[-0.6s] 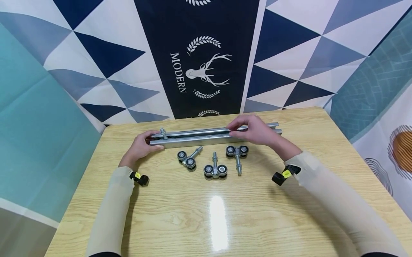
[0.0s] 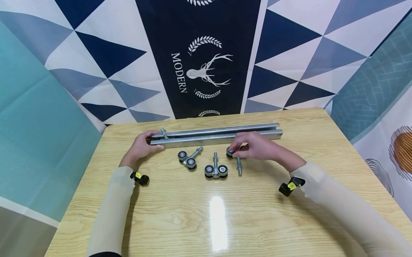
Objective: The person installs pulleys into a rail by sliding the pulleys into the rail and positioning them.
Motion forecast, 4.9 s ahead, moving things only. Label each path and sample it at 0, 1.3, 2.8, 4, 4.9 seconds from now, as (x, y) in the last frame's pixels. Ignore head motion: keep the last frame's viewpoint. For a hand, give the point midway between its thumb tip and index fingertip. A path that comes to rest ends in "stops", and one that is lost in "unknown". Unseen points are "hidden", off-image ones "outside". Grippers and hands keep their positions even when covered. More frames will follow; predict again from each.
right hand: (238, 154) (245, 176) (247, 167) (241, 145) (242, 149)

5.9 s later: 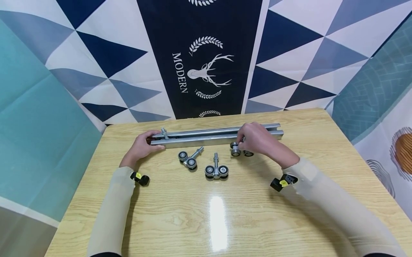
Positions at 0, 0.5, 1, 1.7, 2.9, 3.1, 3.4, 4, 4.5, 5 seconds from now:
metal four-wheel pulley with bolt: (240, 149) (248, 144) (261, 136) (279, 125) (293, 125) (293, 127) (291, 130) (291, 132) (290, 132) (287, 132)
right hand: (246, 146) (255, 140) (267, 131) (287, 118) (300, 119) (300, 121) (299, 124) (297, 126) (296, 125) (292, 126)

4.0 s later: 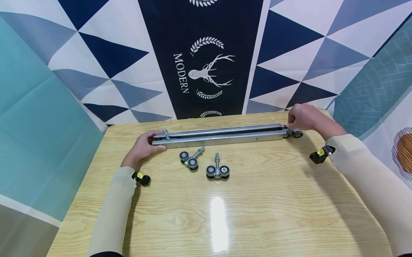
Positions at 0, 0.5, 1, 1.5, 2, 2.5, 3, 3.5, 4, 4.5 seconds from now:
metal four-wheel pulley with bolt: (292, 132) (291, 132) (288, 132) (281, 133) (275, 129) (274, 129) (269, 129) (259, 130) (251, 130) (239, 132)
right hand: (298, 126) (297, 126) (293, 126) (286, 126) (279, 125) (282, 123) (278, 124) (265, 125) (257, 126) (245, 126)

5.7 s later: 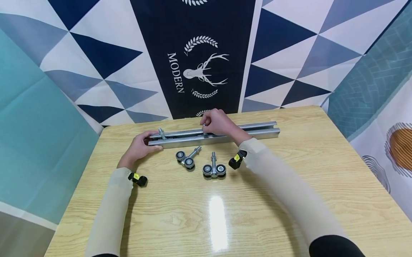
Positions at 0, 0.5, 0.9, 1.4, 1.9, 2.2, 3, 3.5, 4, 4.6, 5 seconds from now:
metal four-wheel pulley with bolt: (205, 133) (195, 135) (193, 134) (190, 134) (189, 134) (189, 134) (189, 134) (189, 134) (189, 133) stops
right hand: (209, 127) (198, 128) (197, 129) (194, 129) (193, 129) (193, 129) (192, 128) (193, 127) (193, 127) (195, 127) (196, 123)

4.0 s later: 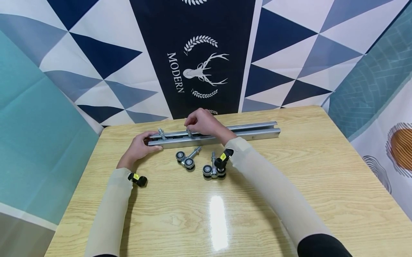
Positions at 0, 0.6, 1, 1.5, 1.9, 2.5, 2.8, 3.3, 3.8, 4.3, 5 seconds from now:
right hand: (193, 127) (195, 127) (196, 123) (202, 133) (210, 145) (217, 155) (218, 158) (220, 162) (222, 162) (224, 159) (223, 152)

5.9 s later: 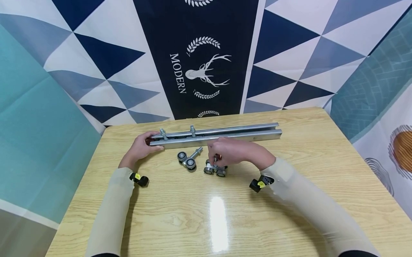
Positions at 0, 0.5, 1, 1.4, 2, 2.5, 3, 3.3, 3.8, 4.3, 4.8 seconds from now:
metal four-wheel pulley with bolt: (215, 168) (215, 168) (214, 168) (214, 168) (214, 168) (216, 158) (223, 149) (230, 144) (246, 134) (259, 129) (278, 123)
right hand: (220, 166) (211, 160) (216, 165) (218, 166) (218, 165) (221, 155) (228, 143) (235, 138) (252, 128) (266, 123) (285, 117)

